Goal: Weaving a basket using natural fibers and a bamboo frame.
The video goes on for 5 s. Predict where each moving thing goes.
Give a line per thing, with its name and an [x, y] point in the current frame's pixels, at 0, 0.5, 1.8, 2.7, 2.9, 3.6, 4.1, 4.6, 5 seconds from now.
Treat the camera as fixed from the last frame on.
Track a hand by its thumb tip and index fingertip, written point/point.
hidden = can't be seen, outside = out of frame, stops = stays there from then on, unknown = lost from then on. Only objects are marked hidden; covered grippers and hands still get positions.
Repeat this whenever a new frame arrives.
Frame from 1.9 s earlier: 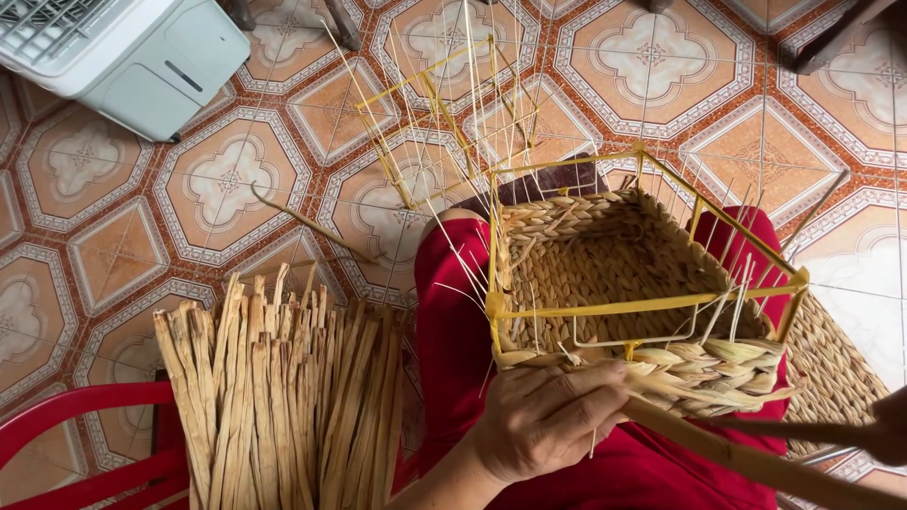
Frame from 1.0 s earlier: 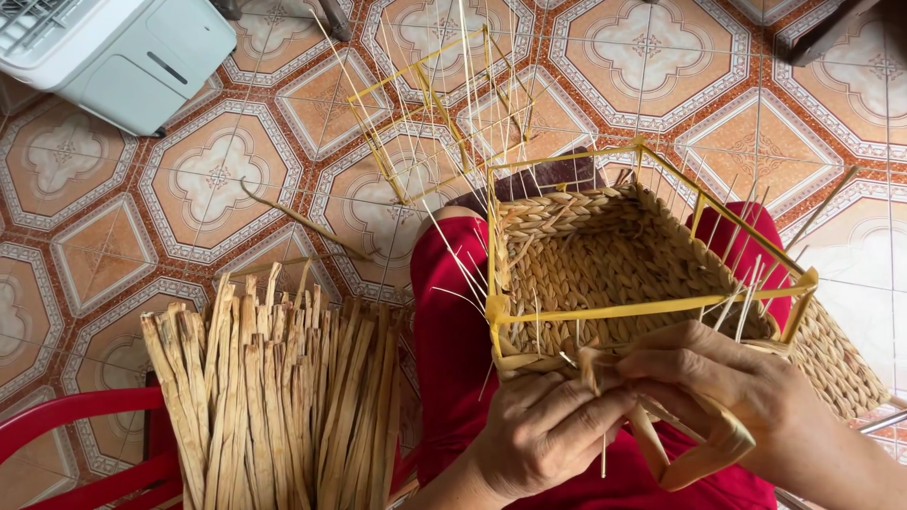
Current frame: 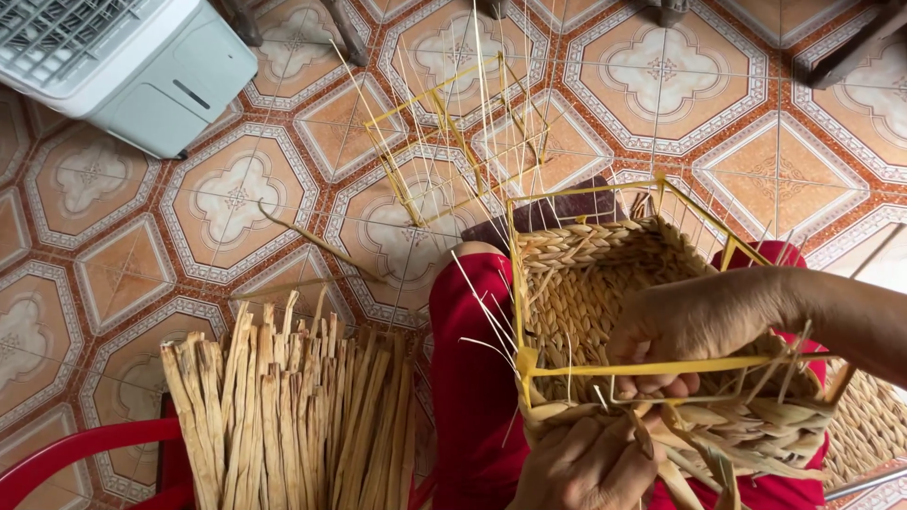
woven basket with yellow frame: [659, 333] [682, 336] [673, 349] [693, 358] [674, 353] [690, 389] [644, 352] [676, 369] [677, 365]
long dried fiber strand: [709, 453] [662, 313] [750, 216] [781, 244] [764, 246] [680, 435] [800, 468] outside outside
long dried fiber strand: [677, 482] [731, 464] outside outside outside outside outside outside [704, 437]
left hand: [655, 448]/[639, 444] [672, 493]/[648, 478] [700, 429]/[703, 413] [722, 453]/[742, 444] [731, 432]/[732, 413] [663, 487]/[641, 446] outside [657, 453]/[660, 440] [650, 384]/[636, 404]
right hand: [640, 393]/[632, 405] [632, 257]/[651, 270] [746, 388]/[698, 377] [755, 387]/[699, 393] [732, 381]/[675, 386] [895, 440]/[859, 419] [772, 459]/[763, 402] [803, 466]/[748, 432] [746, 459]/[717, 422]

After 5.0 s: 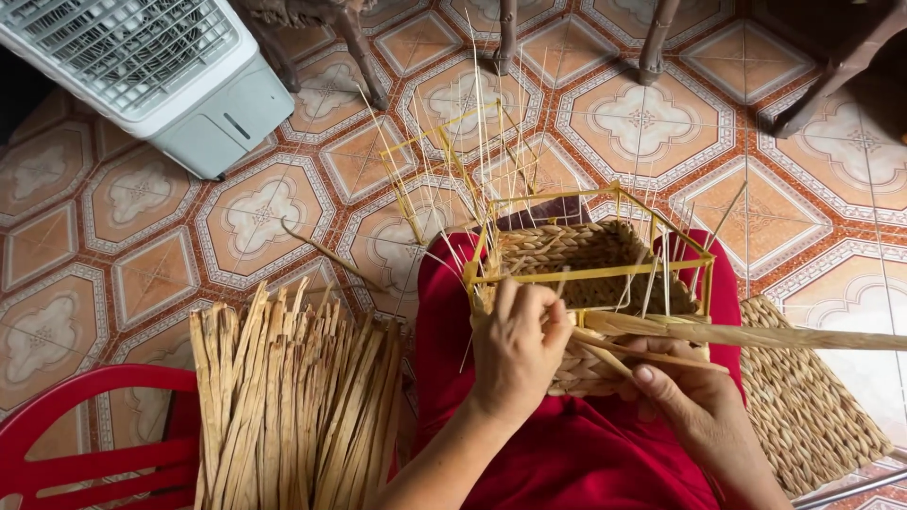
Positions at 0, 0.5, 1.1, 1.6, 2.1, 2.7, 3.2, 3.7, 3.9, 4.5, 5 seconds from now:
long dried fiber strand: [751, 337] [745, 337] [631, 419] [545, 412] [678, 417] [692, 434] [648, 390] [815, 308] [728, 272] [812, 280] [853, 286]
long dried fiber strand: [616, 363] [620, 369] [693, 416] [638, 340] [658, 305] [767, 272] [778, 282] [839, 346] [834, 404] [723, 394] [684, 367]
left hand: [563, 300]/[550, 312] [572, 343]/[564, 308] [596, 344]/[597, 317] [587, 344]/[589, 322] [607, 316]/[610, 314] [621, 327]/[637, 309] [595, 319]/[596, 314] [623, 326]/[621, 318] [609, 317]/[602, 312] [639, 322]/[643, 302] [627, 328]/[614, 300]
right hand: [642, 370]/[628, 351] [642, 398]/[640, 359] [650, 356]/[642, 320] [611, 315]/[643, 298] [653, 365]/[648, 324] [657, 350]/[667, 325] [669, 354]/[674, 321] [660, 363]/[648, 336] [664, 330]/[660, 307] [693, 329]/[710, 283] [686, 331]/[695, 306]

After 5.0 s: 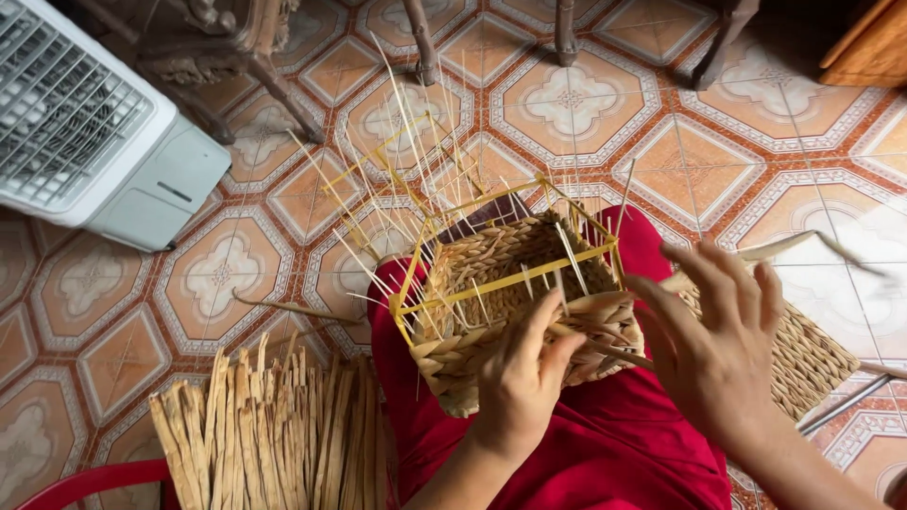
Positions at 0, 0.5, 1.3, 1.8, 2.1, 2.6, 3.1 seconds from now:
long dried fiber strand: [765, 252] [776, 263] [787, 405] [787, 393] [785, 391] [770, 394] [706, 361]
long dried fiber strand: [631, 358] [609, 325] [608, 302] [607, 307] [659, 290] [686, 256] [621, 302]
left hand: [572, 330]/[552, 305] [602, 326]/[598, 306] [587, 293]/[583, 288] [579, 303]/[572, 299] [568, 307]/[565, 306] [573, 310]/[569, 307] [598, 292]/[596, 292]
right hand: [633, 319]/[635, 293] [622, 325]/[623, 308] [613, 329]/[602, 311] [612, 337]/[620, 282] [618, 336]/[615, 307] [597, 322]/[595, 304] [643, 343]/[632, 300]

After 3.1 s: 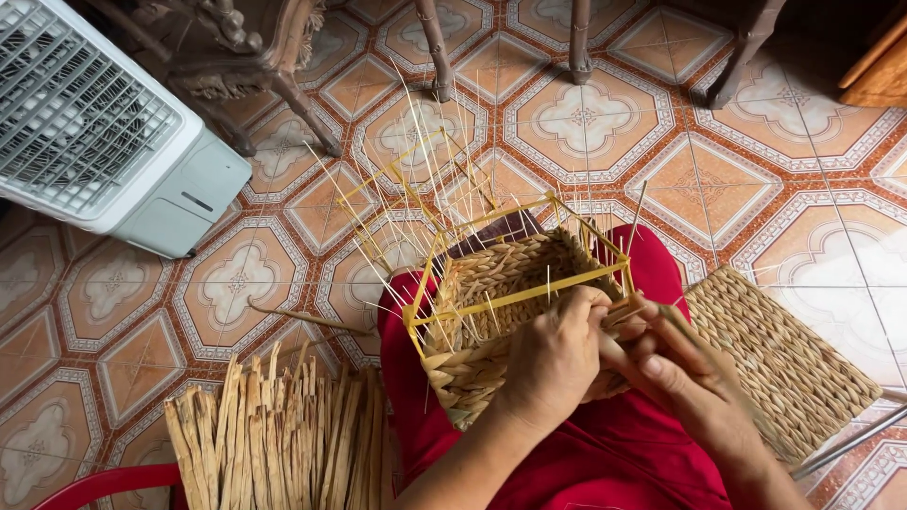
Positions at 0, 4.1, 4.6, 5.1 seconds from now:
woven basket with yellow frame: [517, 312] [507, 297] [506, 304] [499, 303]
long dried fiber strand: [709, 375] [664, 376] [659, 384] [609, 352]
long dried fiber strand: [624, 315] [644, 313] [625, 318] [629, 302]
left hand: [599, 305]/[597, 305] [551, 425]/[555, 392] [589, 323]/[588, 313] [588, 338]/[585, 336]
right hand: [646, 356]/[635, 312] [651, 326]/[642, 293] [634, 322]/[628, 303] [590, 334]/[593, 296]

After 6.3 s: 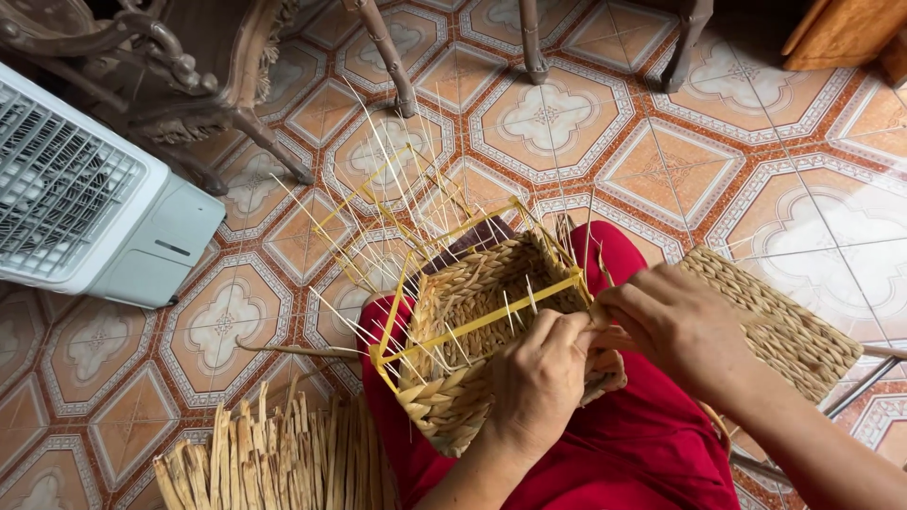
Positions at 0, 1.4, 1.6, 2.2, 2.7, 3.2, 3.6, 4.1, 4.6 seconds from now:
woven basket with yellow frame: [496, 326] [500, 325] [499, 331] [495, 331] [495, 331] [495, 313] [527, 316] [511, 311] [517, 317]
long dried fiber strand: [602, 315] [606, 290] [641, 275] [675, 274] [696, 245] [489, 206] [519, 284] [587, 337] [563, 318]
long dried fiber strand: [709, 414] [663, 362] [670, 361] [627, 329] [599, 301] [563, 265] [537, 407] [529, 424] [541, 404]
left hand: [587, 334]/[582, 326] [526, 334]/[548, 336] [576, 334]/[583, 316] [577, 315]/[584, 300] [614, 298]/[597, 288] [402, 292]/[388, 289] [391, 332]/[397, 311] [406, 344]/[397, 336] [410, 348]/[403, 336]
right hand: [613, 316]/[620, 300] [631, 286]/[609, 280] [695, 241]/[679, 244] [634, 339]/[627, 328] [597, 290]/[593, 279] [641, 270]/[641, 242] [649, 320]/[659, 287] [574, 331]/[575, 294] [444, 334]/[433, 312]

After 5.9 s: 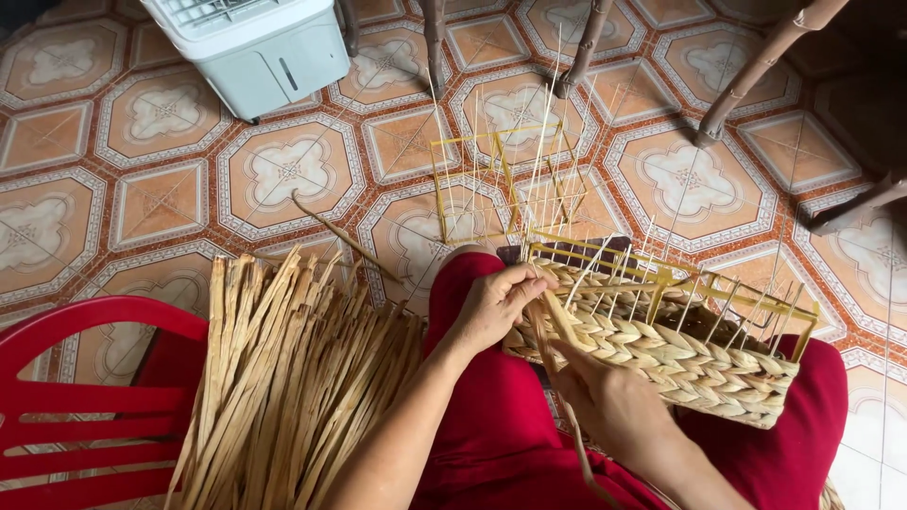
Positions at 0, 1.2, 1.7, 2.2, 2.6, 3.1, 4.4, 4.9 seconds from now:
long dried fiber strand: [567, 329] [660, 385] [668, 364] [598, 330] [603, 330] [577, 311] [766, 308] [689, 222]
long dried fiber strand: [570, 414] [569, 425] [571, 404] [570, 330] [618, 257] [617, 225] [594, 324] [588, 342]
left hand: [543, 281]/[554, 287] [530, 290]/[543, 293] [536, 266]/[547, 276] [546, 272]/[547, 270] [559, 293]/[556, 295] [551, 288]/[552, 288] [579, 313]/[581, 306] [573, 289]/[575, 285]
right hand: [568, 364]/[565, 330] [559, 336]/[538, 305] [625, 342]/[616, 328] [604, 373]/[594, 358] [628, 320]/[624, 298] [575, 314]/[579, 310] [631, 331]/[607, 305] [605, 313]/[600, 311]

